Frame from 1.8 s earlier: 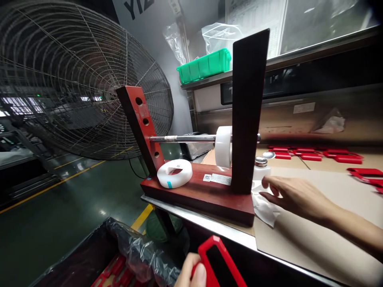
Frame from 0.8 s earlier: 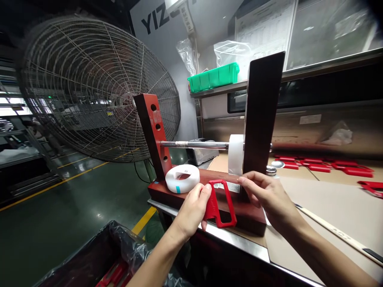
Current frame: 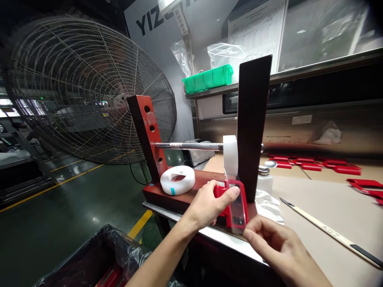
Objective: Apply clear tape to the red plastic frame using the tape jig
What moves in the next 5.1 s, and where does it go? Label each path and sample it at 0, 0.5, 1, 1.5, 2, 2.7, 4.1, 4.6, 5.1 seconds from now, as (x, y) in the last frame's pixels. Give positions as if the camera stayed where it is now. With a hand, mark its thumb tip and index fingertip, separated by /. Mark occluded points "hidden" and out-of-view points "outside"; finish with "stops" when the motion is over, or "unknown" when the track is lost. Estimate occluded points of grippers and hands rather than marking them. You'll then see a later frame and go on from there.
left hand: (238, 188)/(224, 196) (239, 192)/(225, 198) (238, 191)/(225, 197) (239, 191)/(225, 196) (238, 191)/(226, 196) (238, 192)/(226, 196) (237, 192)/(224, 196) (236, 193)/(223, 198) (230, 182)/(220, 200)
right hand: (240, 230)/(251, 247) (244, 229)/(252, 249) (243, 229)/(252, 249) (243, 230)/(252, 249) (243, 230)/(252, 248) (257, 231)/(255, 229) (262, 214)/(242, 193) (278, 198)/(253, 180) (310, 215)/(329, 228)

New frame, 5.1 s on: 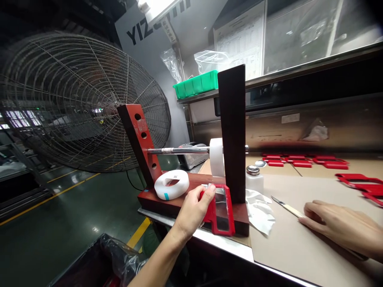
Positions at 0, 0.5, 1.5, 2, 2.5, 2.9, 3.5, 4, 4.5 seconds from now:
red plastic frame: (219, 210) (218, 210) (219, 213) (214, 219) (221, 229) (237, 246) (238, 255) (239, 256) (241, 265)
craft knife with cream handle: (316, 226) (306, 201) (252, 191) (284, 215) (310, 234) (315, 234) stops
left hand: (217, 185)/(208, 203) (216, 186)/(206, 203) (215, 188)/(209, 203) (212, 194)/(201, 211) (228, 206)/(209, 217) (249, 240)/(219, 241) (246, 251)/(225, 250) (244, 254)/(226, 250) (254, 268)/(226, 262)
right hand: (299, 212)/(316, 224) (305, 205)/(295, 199) (252, 191)/(241, 190) unknown

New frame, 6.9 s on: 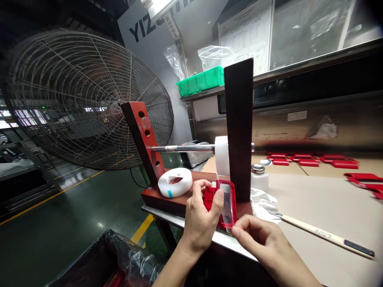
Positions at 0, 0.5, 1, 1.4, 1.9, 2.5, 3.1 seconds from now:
left hand: (219, 189)/(212, 188) (221, 194)/(210, 191) (221, 194)/(210, 191) (221, 193)/(210, 190) (218, 191)/(210, 191) (211, 189)/(212, 191) (209, 188)/(210, 191)
right hand: (231, 228)/(237, 244) (234, 228)/(243, 246) (233, 226)/(242, 246) (238, 223)/(252, 245) (236, 229)/(225, 230) (243, 228)/(232, 229) (254, 230)/(224, 203)

